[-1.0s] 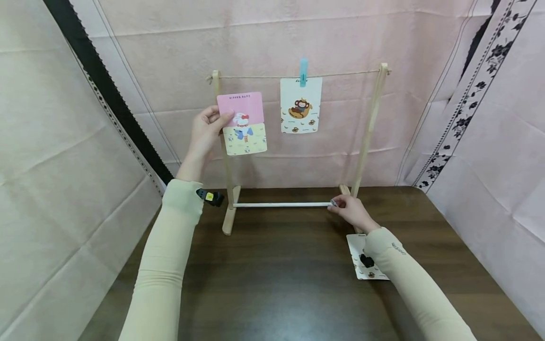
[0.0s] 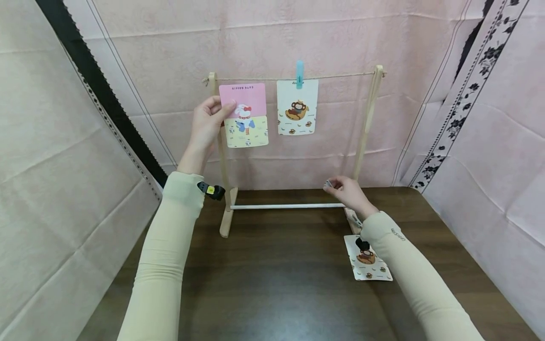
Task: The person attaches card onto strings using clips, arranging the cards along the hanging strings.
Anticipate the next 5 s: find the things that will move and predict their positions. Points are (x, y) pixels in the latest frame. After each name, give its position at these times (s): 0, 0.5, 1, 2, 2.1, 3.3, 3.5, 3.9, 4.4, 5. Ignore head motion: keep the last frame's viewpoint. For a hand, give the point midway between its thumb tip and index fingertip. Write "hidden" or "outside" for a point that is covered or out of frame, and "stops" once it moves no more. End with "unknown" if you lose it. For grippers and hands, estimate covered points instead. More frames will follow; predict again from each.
gray translucent clothespin: (329, 185) (332, 161) (340, 123) (328, 79) (322, 72) (277, 42) (270, 45) (259, 54) (251, 60) (245, 68)
right hand: (324, 185) (326, 156) (334, 115) (328, 66) (323, 59) (278, 30) (269, 34) (258, 44) (248, 48) (241, 57)

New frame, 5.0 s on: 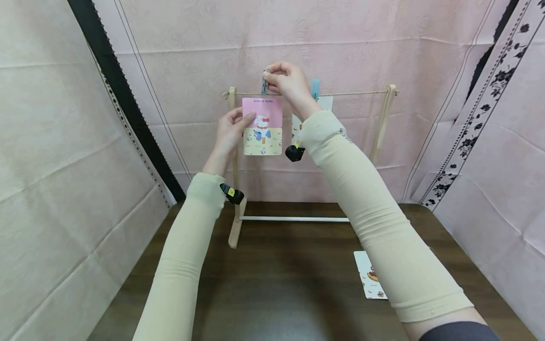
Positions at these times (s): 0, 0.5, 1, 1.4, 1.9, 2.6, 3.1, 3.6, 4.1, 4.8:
left hand: (252, 111) (253, 112) (252, 111) (253, 111) (253, 111) (253, 110) (254, 111) (256, 117) (255, 128) (258, 150)
right hand: (262, 73) (262, 76) (262, 79) (261, 82) (261, 83) (260, 84) (261, 83) (266, 81) (275, 89) (306, 113)

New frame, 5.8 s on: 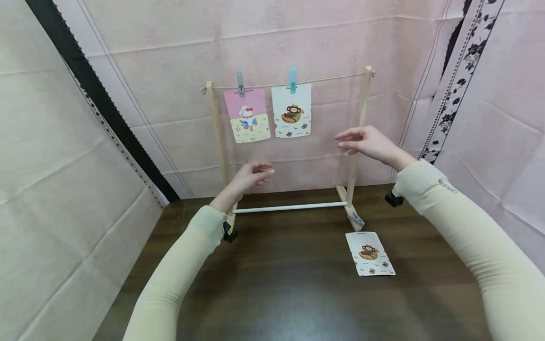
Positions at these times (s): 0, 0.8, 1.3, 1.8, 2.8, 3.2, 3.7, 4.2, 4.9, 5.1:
left hand: (271, 169) (276, 196) (264, 215) (262, 221) (320, 231) (329, 231) (337, 237) (340, 237) stops
right hand: (336, 142) (378, 192) (392, 213) (395, 219) (364, 216) (364, 217) (358, 214) (352, 213) stops

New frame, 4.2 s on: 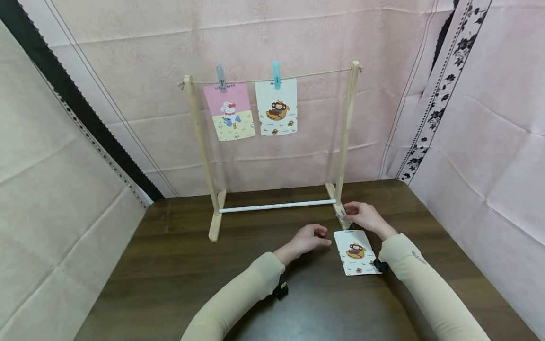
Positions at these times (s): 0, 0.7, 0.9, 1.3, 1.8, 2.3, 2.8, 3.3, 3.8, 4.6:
gray translucent clothespin: (343, 217) (342, 214) (345, 214) (350, 211) (354, 208) (355, 208) (360, 207) (368, 199) (379, 176) (395, 174)
white monkey card: (357, 253) (357, 253) (357, 253) (357, 253) (358, 254) (357, 255) (358, 251) (356, 246) (346, 221) (341, 161)
left hand: (328, 237) (330, 236) (332, 235) (337, 235) (340, 238) (339, 240) (341, 236) (341, 227) (334, 201) (323, 140)
right hand: (341, 211) (338, 214) (341, 214) (347, 210) (351, 206) (353, 206) (357, 203) (366, 192) (376, 170) (393, 167)

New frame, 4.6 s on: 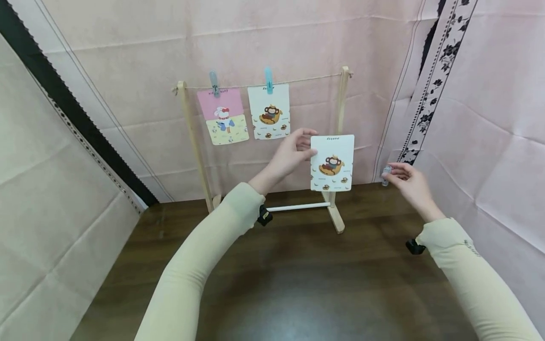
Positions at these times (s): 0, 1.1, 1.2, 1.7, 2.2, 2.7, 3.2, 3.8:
gray translucent clothespin: (386, 175) (397, 139) (399, 138) (417, 113) (420, 97) (418, 81) (398, 59) (371, 44)
white monkey card: (332, 163) (318, 114) (318, 112) (317, 107) stops
left hand: (315, 143) (300, 99) (300, 96) (300, 92) stops
right hand: (384, 169) (395, 133) (396, 131) (412, 106) (418, 88) (416, 69) (396, 50) (370, 35)

